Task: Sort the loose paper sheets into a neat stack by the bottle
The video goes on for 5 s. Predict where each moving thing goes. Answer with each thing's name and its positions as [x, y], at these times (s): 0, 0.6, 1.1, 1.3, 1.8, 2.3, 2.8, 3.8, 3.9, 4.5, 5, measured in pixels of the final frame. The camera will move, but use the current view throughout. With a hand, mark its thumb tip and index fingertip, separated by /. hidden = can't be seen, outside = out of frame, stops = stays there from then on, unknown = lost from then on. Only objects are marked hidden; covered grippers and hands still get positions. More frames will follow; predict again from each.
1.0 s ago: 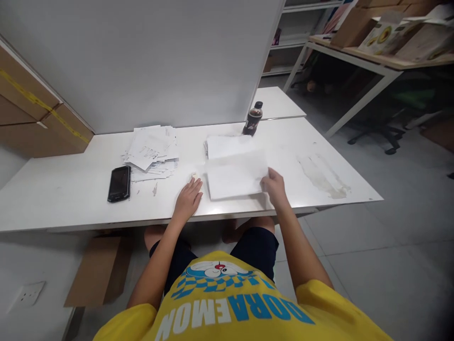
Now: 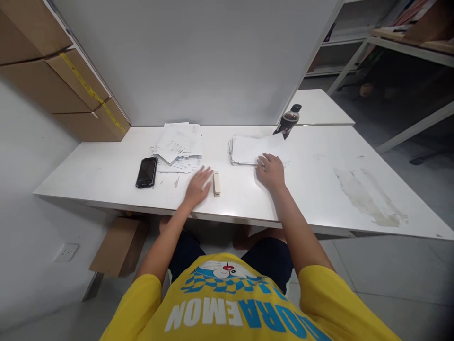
white paper sheets with curled corner: [172, 144] [185, 136] [194, 136] [199, 145] [199, 145] [201, 139] [205, 141] [208, 185] [208, 183] [209, 184] [210, 190]
left hand: [208, 178]/[211, 168] [178, 152]/[179, 146] [187, 146]/[188, 140] [190, 154]/[192, 147] [198, 152]/[195, 147] [205, 151]/[205, 148] [198, 147]/[201, 149] [189, 180]/[190, 187] [187, 180]/[189, 188] [183, 177]/[185, 186] [186, 183]/[186, 181]
right hand: [260, 164]/[258, 158] [260, 161]/[263, 160] [260, 159]/[262, 158] [261, 159]/[263, 157] [265, 162]/[265, 156] [264, 162]/[264, 155] [264, 162]/[263, 155] [224, 179]/[223, 167] [222, 177]/[218, 169] [231, 174]/[231, 164] [232, 176]/[230, 170]

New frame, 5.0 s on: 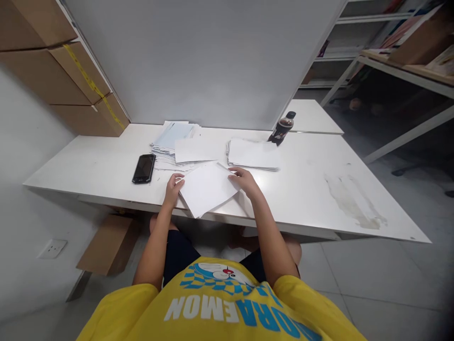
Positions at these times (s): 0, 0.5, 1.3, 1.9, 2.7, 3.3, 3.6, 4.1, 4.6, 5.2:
white paper sheets with curled corner: [206, 188] [202, 186] [221, 192] [227, 214] [244, 210] [240, 207] [241, 204] [255, 158] [253, 155] [253, 155]
paper sheets with printed table: [196, 149] [196, 149] [196, 149] [196, 149] [196, 149] [196, 149] [196, 149] [192, 150] [194, 138] [186, 136]
left hand: [183, 180]/[183, 179] [186, 181]/[182, 170] [200, 187]/[189, 175] [197, 215]/[185, 199] [216, 208]/[219, 189] [215, 208]/[219, 190] [215, 206]/[220, 194] [189, 167]/[186, 157] [178, 153]/[179, 159] [173, 147]/[173, 149]
right hand: [228, 176]/[226, 171] [222, 170]/[225, 165] [259, 189]/[249, 187] [253, 212]/[250, 220] [262, 208]/[263, 214] [264, 203]/[263, 208] [273, 197]/[269, 199] [278, 164]/[281, 159] [257, 183]/[252, 180] [256, 175]/[251, 174]

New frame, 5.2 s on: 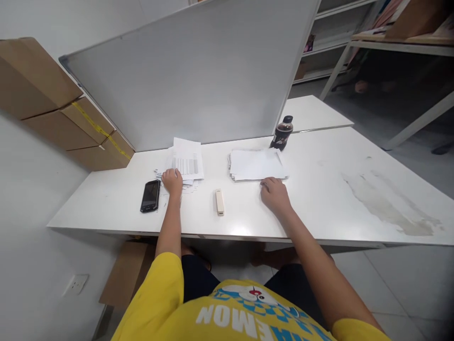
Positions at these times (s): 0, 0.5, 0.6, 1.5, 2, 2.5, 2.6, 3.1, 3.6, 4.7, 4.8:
paper sheets with printed table: [187, 159] [185, 164] [186, 167] [192, 181] [199, 181] [202, 181] [202, 181] [199, 180] [197, 181] [179, 230] [182, 238]
left hand: [176, 171]/[177, 173] [177, 170]/[171, 174] [174, 172]/[172, 177] [182, 186]/[180, 190] [190, 185]/[186, 190] [192, 186]/[190, 190] [193, 186]/[190, 189] [195, 185]/[193, 188] [195, 184]/[193, 186] [171, 244]/[177, 235] [173, 253]/[181, 238]
right hand: [265, 188]/[260, 186] [266, 187]/[260, 185] [266, 187]/[260, 185] [268, 190]/[261, 188] [267, 191]/[261, 188] [234, 188]/[228, 185] [219, 190]/[216, 186] [203, 198]/[205, 197] [205, 200]/[204, 196] [215, 248]/[201, 247] [215, 255]/[201, 254]

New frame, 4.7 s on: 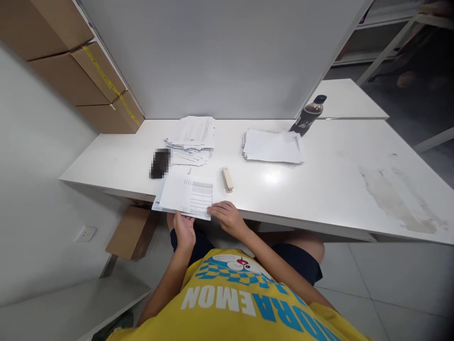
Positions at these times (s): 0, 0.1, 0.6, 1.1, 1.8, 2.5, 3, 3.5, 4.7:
paper sheets with printed table: [186, 194] [188, 202] [215, 199] [250, 186] [260, 199] [261, 198] [280, 135] [275, 142] [275, 142]
left hand: [177, 206]/[183, 200] [178, 214]/[186, 203] [211, 216]/[207, 203] [227, 196]/[218, 182] [228, 192]/[228, 182] [235, 191]/[240, 180] [235, 189]/[236, 180] [205, 162]/[213, 158] [198, 134]/[197, 136]
right hand: [217, 215]/[204, 212] [217, 221]/[204, 218] [232, 213]/[230, 208] [269, 191]/[265, 184] [283, 203]/[278, 192] [283, 195]/[276, 187] [306, 144]/[303, 140] [301, 170]/[294, 168] [273, 200]/[272, 191]

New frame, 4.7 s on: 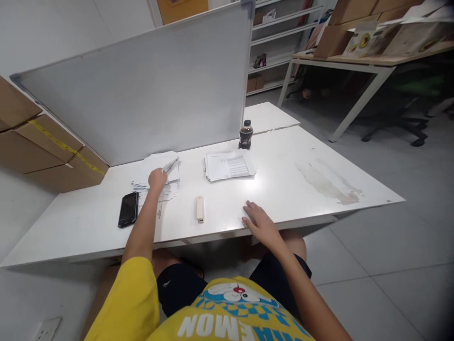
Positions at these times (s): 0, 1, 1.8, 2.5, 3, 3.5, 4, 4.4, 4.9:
paper sheet with printed text: [165, 167] [177, 195] [212, 221] [267, 224] [261, 232] [249, 226] [241, 229] [227, 240] [230, 236]
paper sheet with printed text: hidden hidden [168, 201] [168, 227] [256, 227] [248, 223] [240, 228] [227, 238] [230, 235]
left hand: [164, 173]/[165, 175] [168, 211]/[174, 200] [198, 247]/[208, 232] [177, 234]/[178, 227] [237, 242]/[244, 242] [232, 240]/[232, 233] [222, 237]/[222, 234] [192, 235]/[193, 239] [209, 222]/[211, 210]
right hand: [244, 217]/[242, 208] [248, 217]/[243, 213] [225, 229]/[224, 229] [277, 233]/[276, 230] [266, 247]/[260, 237] [260, 238]/[258, 235] [272, 237]/[275, 223] [259, 240]/[259, 239] [263, 238]/[263, 235]

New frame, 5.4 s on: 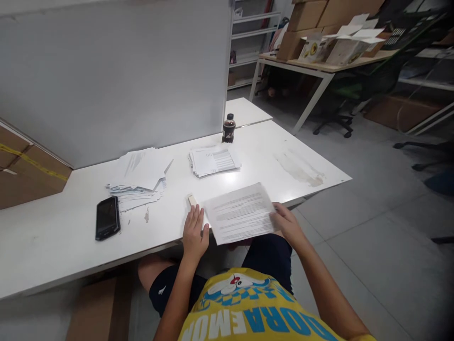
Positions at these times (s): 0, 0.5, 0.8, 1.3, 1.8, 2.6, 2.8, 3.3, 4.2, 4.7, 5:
paper sheet with printed text: [240, 213] [217, 160] stops
paper sheet with printed text: [239, 212] [216, 159] stops
curved white printed sheets: [152, 171] [152, 171] [152, 171] [152, 171] [170, 179] [170, 179] [168, 173] [152, 187] [173, 170] [153, 179] [155, 181]
left hand: [206, 224]/[204, 208] [204, 224]/[205, 209] [205, 227]/[206, 211] [201, 227]/[206, 212] [156, 196]/[160, 186] [154, 188]/[154, 176] [151, 187]/[152, 176] [139, 192]/[138, 186] [156, 192]/[158, 191] [140, 193]/[140, 191] [139, 188]/[138, 191]
right hand: [270, 215]/[266, 210] [239, 161]/[237, 155] [233, 172]/[234, 161] [217, 181]/[217, 180] [218, 180]/[217, 181] [220, 178]/[217, 180] stops

